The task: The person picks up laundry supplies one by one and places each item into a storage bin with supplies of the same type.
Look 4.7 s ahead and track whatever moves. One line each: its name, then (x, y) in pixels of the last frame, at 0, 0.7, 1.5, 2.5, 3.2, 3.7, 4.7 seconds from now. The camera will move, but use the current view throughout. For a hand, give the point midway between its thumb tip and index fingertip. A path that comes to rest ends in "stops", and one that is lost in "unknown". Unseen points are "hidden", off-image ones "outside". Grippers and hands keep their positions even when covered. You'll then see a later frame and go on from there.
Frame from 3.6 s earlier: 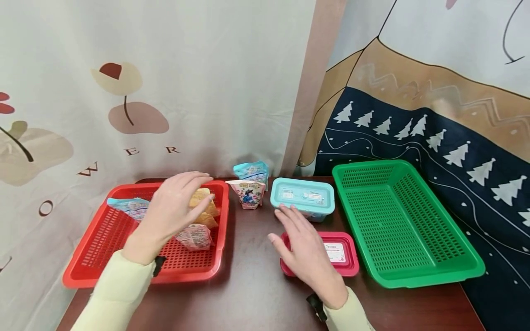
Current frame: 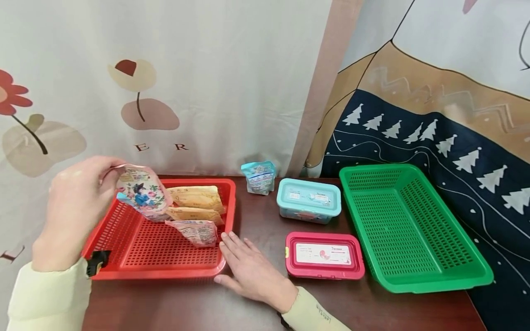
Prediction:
pink floral laundry pod pouch: (143, 191) (117, 212) (143, 221) (148, 222) (149, 224) (148, 224) (136, 219)
left hand: (111, 167) (82, 194) (119, 207) (126, 211) (127, 213) (118, 215) (194, 175)

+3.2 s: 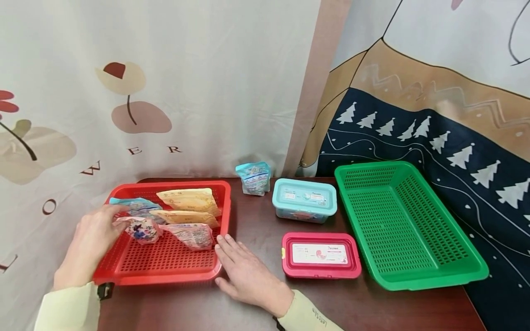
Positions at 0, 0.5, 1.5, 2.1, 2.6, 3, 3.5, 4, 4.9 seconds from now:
pink floral laundry pod pouch: (142, 229) (140, 230) (119, 228) stops
left hand: (120, 218) (110, 220) (186, 178) (231, 161) (239, 165) (238, 170) (238, 171) (237, 169) (232, 166)
right hand: (207, 265) (207, 264) (262, 198) (259, 165) (256, 164) (255, 166) (256, 168) (257, 169) (261, 166)

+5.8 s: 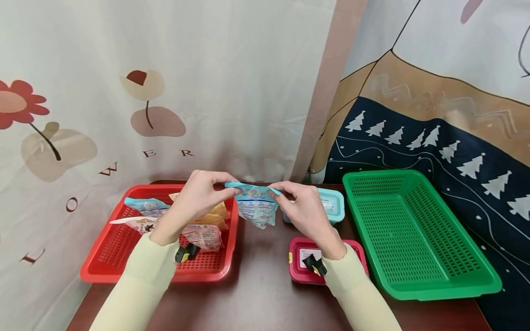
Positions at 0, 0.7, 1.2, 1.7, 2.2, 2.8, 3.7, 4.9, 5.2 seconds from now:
blue laundry pod pouch: (257, 204) (238, 226) (217, 242) (199, 248) (193, 249) (196, 252) stops
left hand: (232, 191) (214, 210) (191, 225) (172, 233) (165, 236) (173, 240) (169, 242) (281, 250) (291, 243)
right hand: (262, 193) (244, 216) (223, 232) (205, 236) (197, 240) (201, 242) (218, 236) (336, 236) (339, 241)

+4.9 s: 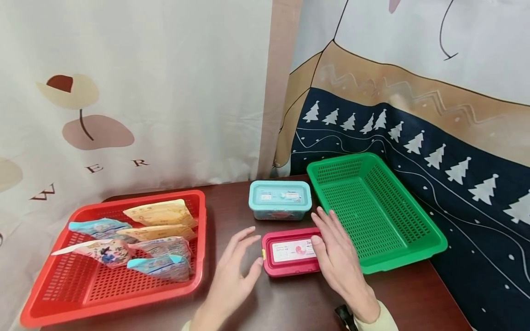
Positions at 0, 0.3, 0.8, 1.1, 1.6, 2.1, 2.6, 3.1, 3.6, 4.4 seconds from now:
magenta laundry pod box: (300, 251) (300, 251) (300, 251) (299, 251) (277, 253) (273, 253) (273, 251) (272, 242) (271, 242) (284, 233)
left hand: (253, 249) (264, 240) (261, 239) (261, 241) (238, 242) (232, 248) (237, 252) (235, 242) (230, 244) (240, 233)
right hand: (305, 226) (309, 230) (311, 231) (310, 230) (296, 236) (296, 238) (294, 238) (294, 231) (294, 236) (309, 225)

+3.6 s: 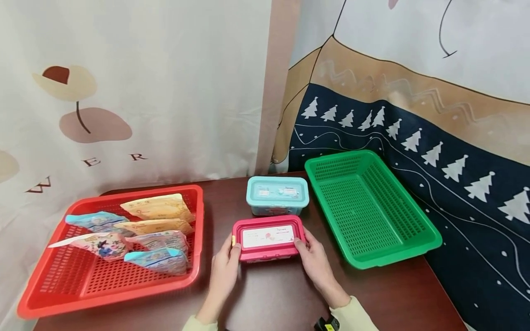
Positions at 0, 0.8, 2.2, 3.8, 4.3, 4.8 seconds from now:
magenta laundry pod box: (268, 237) (281, 228) (347, 186) (353, 184) stops
left hand: (228, 239) (237, 228) (309, 190) (337, 181) (329, 176) (305, 181)
right hand: (291, 232) (306, 221) (370, 174) (368, 174) (370, 169) (361, 171)

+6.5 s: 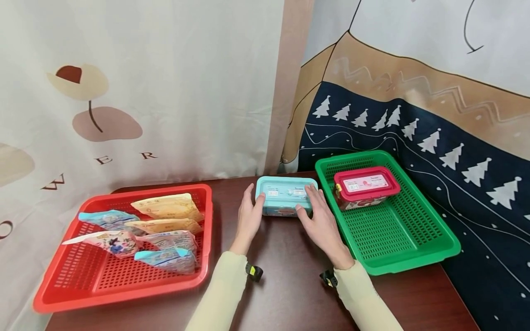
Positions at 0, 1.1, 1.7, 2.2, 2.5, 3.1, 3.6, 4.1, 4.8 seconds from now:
light blue laundry pod box: (287, 195) (281, 200) (276, 203) (277, 203) (277, 203) (277, 205) (280, 205) (289, 205) (331, 203)
left hand: (250, 188) (243, 200) (239, 201) (239, 201) (239, 202) (238, 204) (239, 203) (244, 203) (280, 201)
right hand: (295, 196) (286, 207) (293, 196) (297, 192) (297, 194) (299, 197) (303, 197) (315, 197) (360, 190)

